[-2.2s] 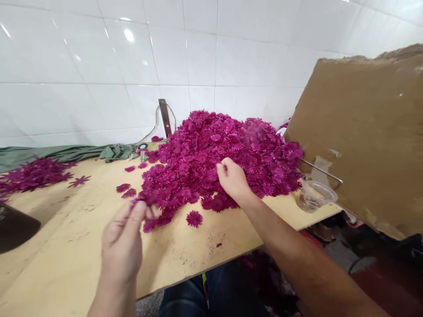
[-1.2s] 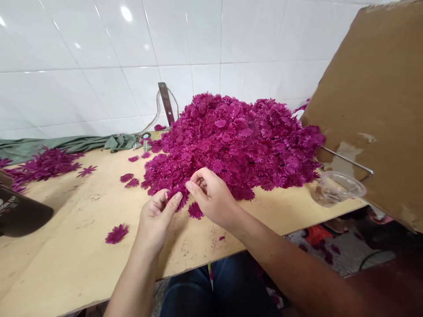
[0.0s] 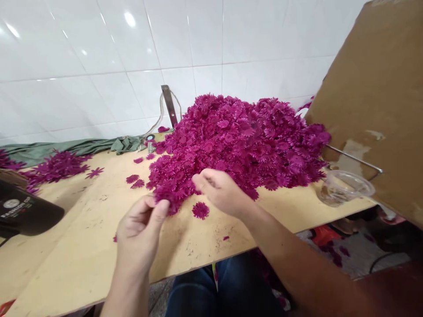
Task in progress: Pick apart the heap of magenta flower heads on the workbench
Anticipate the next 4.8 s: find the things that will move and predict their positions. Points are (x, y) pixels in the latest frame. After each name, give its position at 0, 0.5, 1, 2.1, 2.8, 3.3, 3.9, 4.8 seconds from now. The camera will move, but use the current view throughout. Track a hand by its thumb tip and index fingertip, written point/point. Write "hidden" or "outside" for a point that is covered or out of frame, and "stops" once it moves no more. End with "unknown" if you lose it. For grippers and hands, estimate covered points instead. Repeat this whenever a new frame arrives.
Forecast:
magenta flower head: hidden (184, 194) (180, 197) (181, 201) (177, 198) (188, 200) (198, 188) (192, 189)
left hand: (162, 204)/(153, 214) (186, 202)/(183, 201) (194, 203)/(188, 206) (189, 200)/(174, 209) (175, 188)/(174, 204) (179, 181)/(181, 195) (189, 169)/(188, 189) (192, 185)/(187, 197)
right hand: (196, 177)/(207, 189) (182, 203)/(192, 200) (182, 198)/(193, 198) (187, 197)/(194, 197) (181, 200)/(188, 206) (189, 193)/(194, 201) (209, 184)/(214, 198) (199, 183)/(204, 192)

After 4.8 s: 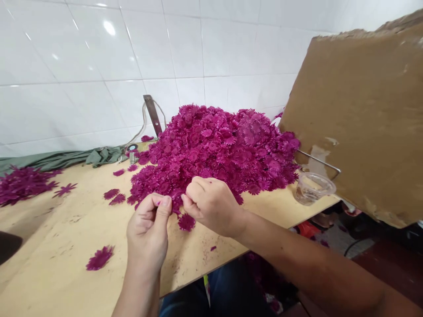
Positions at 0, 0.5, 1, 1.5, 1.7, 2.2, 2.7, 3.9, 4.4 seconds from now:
magenta flower head: (176, 203) (183, 196) (184, 190) hidden hidden hidden hidden hidden hidden
clump of magenta flower heads: hidden hidden hidden hidden hidden (176, 200) (175, 201) (166, 215) (198, 181)
magenta flower head: hidden hidden hidden hidden hidden hidden hidden (160, 214) (98, 211)
left hand: (175, 199)/(171, 211) (192, 200)/(185, 217) (189, 217)/(179, 244) (160, 194)/(159, 182) (177, 192)/(176, 190) (168, 202)/(171, 198) (180, 204)/(179, 199) (167, 200)/(162, 215) (108, 197)/(97, 214)
right hand: (183, 196)/(189, 204) (189, 195)/(197, 199) (197, 179)/(204, 180) (200, 189)/(199, 190) (200, 191)/(195, 193) (176, 223)/(182, 214) (178, 194)/(188, 206) (161, 210)/(181, 213) (214, 186)/(215, 197)

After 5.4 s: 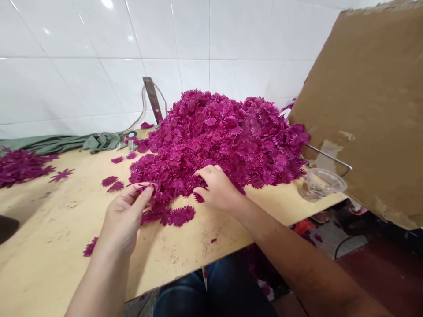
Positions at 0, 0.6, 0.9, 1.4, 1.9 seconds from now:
magenta flower head: (143, 188) (153, 188) hidden hidden hidden
magenta flower head: hidden (184, 184) (181, 184) (172, 184) (188, 157)
left hand: (160, 188)/(149, 189) (160, 192)/(158, 193) unknown
right hand: (196, 187)/(194, 178) (190, 179)/(197, 182) (185, 181)/(191, 178) (169, 187)/(176, 179) (192, 154)/(195, 161)

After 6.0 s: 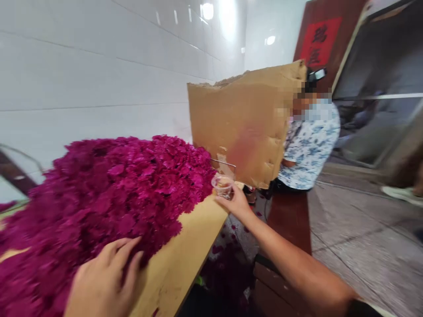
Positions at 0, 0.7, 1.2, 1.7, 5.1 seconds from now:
right hand: (215, 199)/(219, 187) outside outside outside outside

